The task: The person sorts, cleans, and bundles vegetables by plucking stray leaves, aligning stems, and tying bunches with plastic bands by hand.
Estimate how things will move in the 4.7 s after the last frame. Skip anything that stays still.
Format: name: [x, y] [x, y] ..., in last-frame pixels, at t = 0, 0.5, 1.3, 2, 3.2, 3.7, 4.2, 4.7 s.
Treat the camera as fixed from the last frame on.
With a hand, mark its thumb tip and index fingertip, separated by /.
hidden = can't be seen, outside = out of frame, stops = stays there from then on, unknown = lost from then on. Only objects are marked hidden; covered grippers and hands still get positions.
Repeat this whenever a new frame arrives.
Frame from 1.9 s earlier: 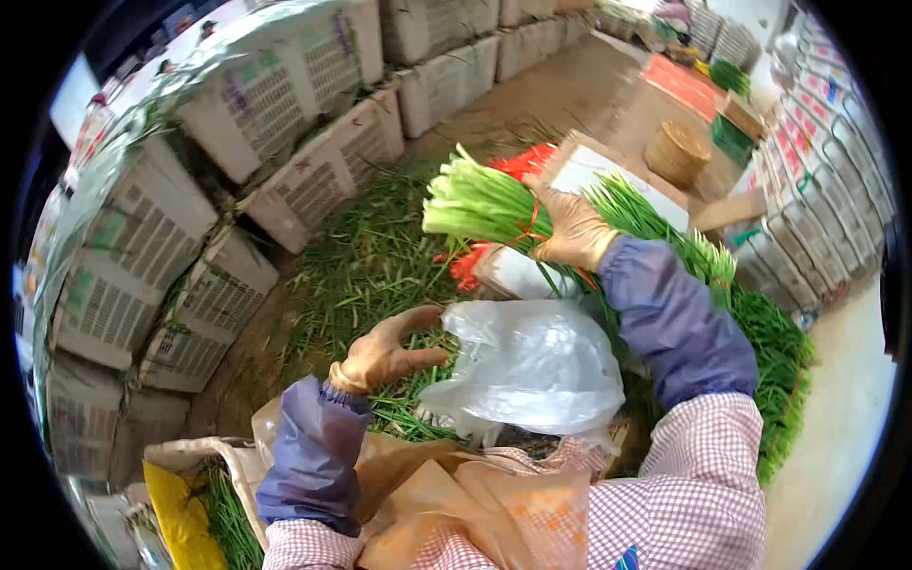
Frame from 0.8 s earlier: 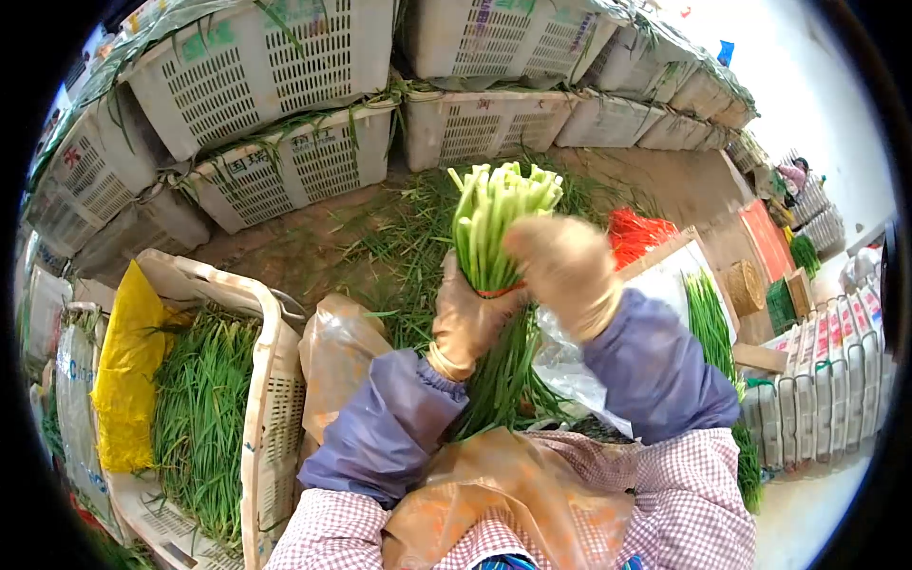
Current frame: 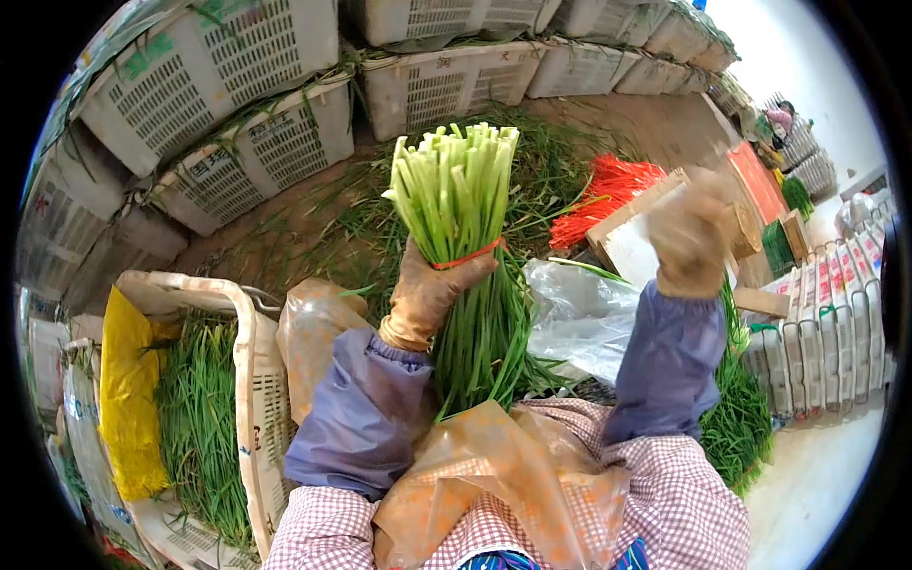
tied bundle of chives with red band: [467, 278] [484, 279] [483, 277] [476, 275] [413, 258] [419, 263] stops
left hand: [489, 265]/[463, 224] [493, 279]/[486, 237] [502, 269]/[491, 223] [501, 266]/[482, 223] [347, 191]/[368, 189] [347, 192]/[372, 184] [354, 192]/[376, 186] [378, 197]/[397, 194]
right hand: [652, 193]/[648, 208] [610, 195]/[586, 214] [589, 222]/[585, 202] [609, 243]/[617, 255] [470, 317]/[469, 300] [517, 294]/[514, 298] [473, 309]/[477, 316] [524, 269]/[521, 275]

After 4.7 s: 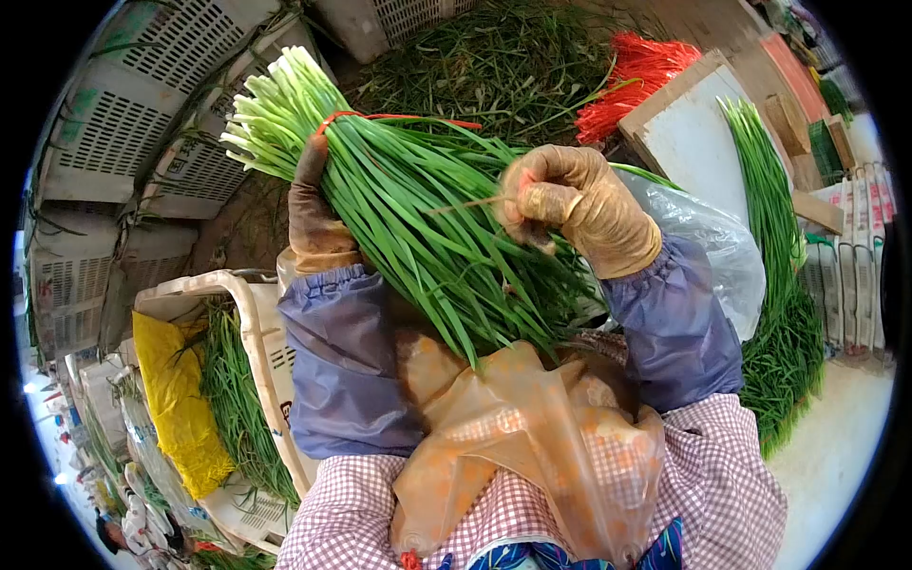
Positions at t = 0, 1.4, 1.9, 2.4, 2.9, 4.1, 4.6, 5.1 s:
tied bundle of chives with red band: [402, 207] [371, 194] [340, 201] [350, 194] [360, 200] [385, 190] [396, 209] [390, 211]
left hand: [319, 140]/[345, 127] [273, 160]/[315, 131] [271, 174]/[309, 146] [285, 163]/[324, 139] [297, 161]/[336, 135] [326, 156]/[374, 132] [254, 176]/[285, 153] [254, 181]/[284, 157]
right hand: [521, 198]/[518, 207] [434, 122]/[425, 92] [364, 198]/[379, 190] [377, 185]/[388, 170] [372, 168]/[376, 172] [367, 134]/[389, 101] [566, 43]/[553, 33] [472, 252]/[489, 239]

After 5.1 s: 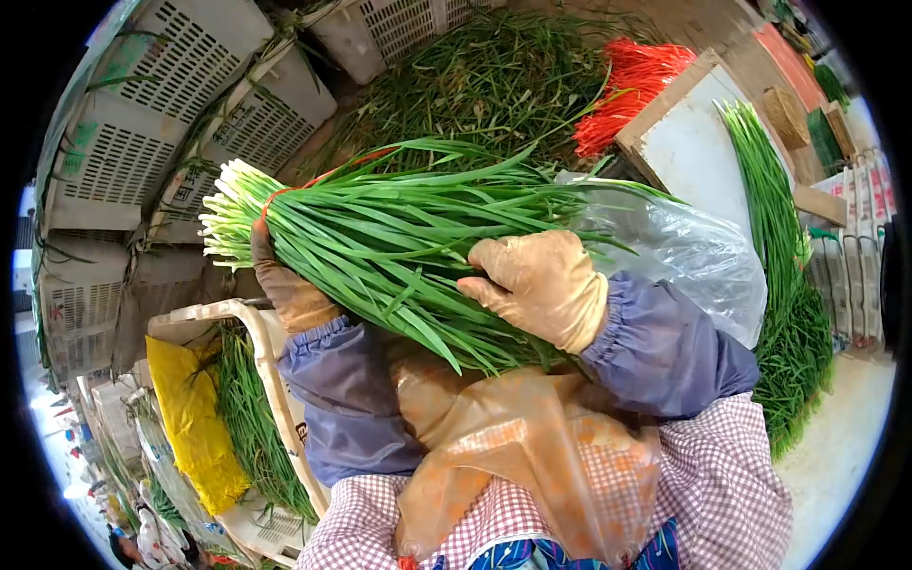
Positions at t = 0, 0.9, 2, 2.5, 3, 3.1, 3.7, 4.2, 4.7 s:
tied bundle of chives with red band: [392, 245] [412, 241] [312, 299] [491, 294] [603, 290] [587, 287] [733, 317] [827, 383] [787, 321]
clear plastic bag: [677, 249] [677, 249] [639, 255] [665, 276] stops
left hand: [259, 222]/[287, 198] [254, 232]/[280, 198] [215, 347]/[212, 241] [474, 317]/[471, 223] [513, 288]/[531, 234] [522, 280]/[539, 232] [797, 307]/[762, 223] [677, 425]/[684, 376] [625, 320]/[614, 297]
right hand: [471, 286]/[487, 271] [520, 367]/[527, 364] [617, 252]/[617, 228] [480, 326]/[531, 137] [599, 406]/[713, 237] [577, 419]/[692, 249] [676, 446]/[712, 291] [833, 390]/[843, 375] [763, 334]/[787, 315]

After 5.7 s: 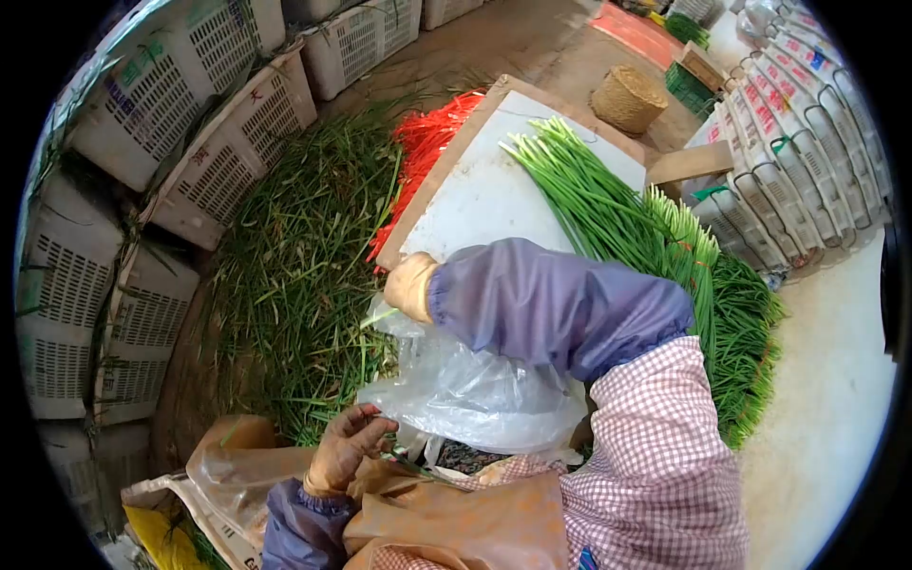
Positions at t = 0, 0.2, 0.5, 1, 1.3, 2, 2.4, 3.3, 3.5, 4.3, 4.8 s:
loose bunch of cleaned chives: [591, 199] [591, 199] [591, 199] [591, 199] [591, 199] [591, 199] [606, 190] [533, 235] [541, 239] [523, 243] [510, 236]
red plastic tie strip: hidden hidden hidden [362, 215] [389, 198] [502, 220] [502, 212] [479, 290] stops
single chive stalk: [396, 309] [487, 205] hidden hidden hidden hidden hidden hidden hidden hidden hidden
left hand: [382, 424]/[381, 414] [366, 426]/[367, 415] [369, 420]/[372, 410] [348, 410]/[353, 402] [351, 410]/[353, 398] [422, 308]/[415, 287] [506, 267]/[503, 221] [439, 236]/[436, 210] [456, 240]/[467, 225] [429, 179]/[428, 171] [422, 208]/[430, 199]
right hand: [418, 305]/[408, 302] [482, 213]/[479, 208] [505, 164]/[507, 151] [380, 212]/[384, 208] [394, 188]/[398, 192] [558, 209]/[569, 140] [599, 190]/[613, 150] [542, 247]/[543, 209] [548, 237]/[558, 200] [495, 164]/[499, 161] [486, 170]/[492, 174]

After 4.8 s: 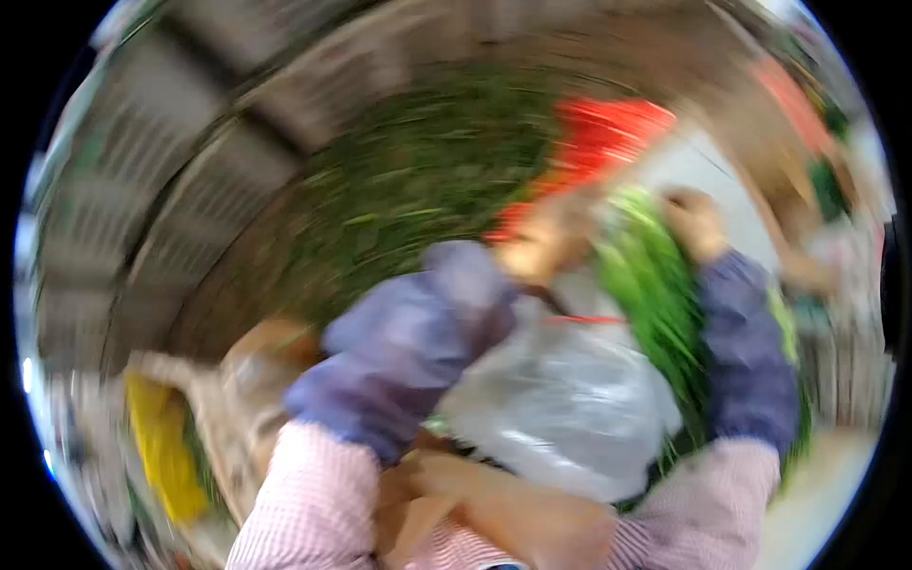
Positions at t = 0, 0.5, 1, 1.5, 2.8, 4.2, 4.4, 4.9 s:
handful of untrimmed chives: hidden hidden [293, 462] [293, 462] [288, 473] [253, 473] [259, 474] [238, 432]
left hand: [589, 221]/[597, 212] [180, 447]/[179, 429] [180, 543]/[181, 538] [191, 565]/[189, 561] outside [199, 530]/[194, 521] [210, 529]/[206, 519] [197, 541]/[195, 539]
right hand: [661, 207]/[660, 211] [243, 359]/[238, 339] [190, 446]/[188, 441] [247, 521]/[224, 516] [247, 512]/[235, 506] [208, 527]/[182, 517] [219, 532]/[197, 519] [194, 503]/[183, 495]

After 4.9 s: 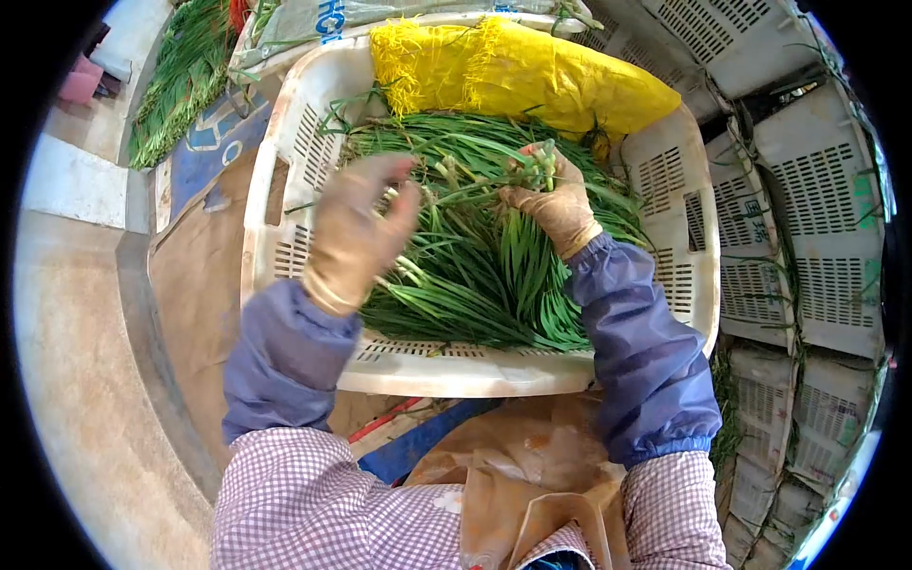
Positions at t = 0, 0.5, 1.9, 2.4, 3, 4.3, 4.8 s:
handful of untrimmed chives: [530, 228] [531, 237] [516, 240] [474, 255] [665, 289] [587, 458] [534, 442]
left hand: [413, 185]/[405, 161] [436, 212]/[422, 207] [466, 217]/[474, 206] [464, 217]/[492, 179] [462, 294]/[495, 263] [676, 544]/[677, 515] [660, 483]/[639, 455]
right hand: [499, 190]/[512, 159] [512, 214]/[520, 175] [517, 193]/[524, 174] [493, 247]/[488, 205] [792, 301]/[798, 290] [707, 494]/[694, 469] [652, 442]/[634, 428]

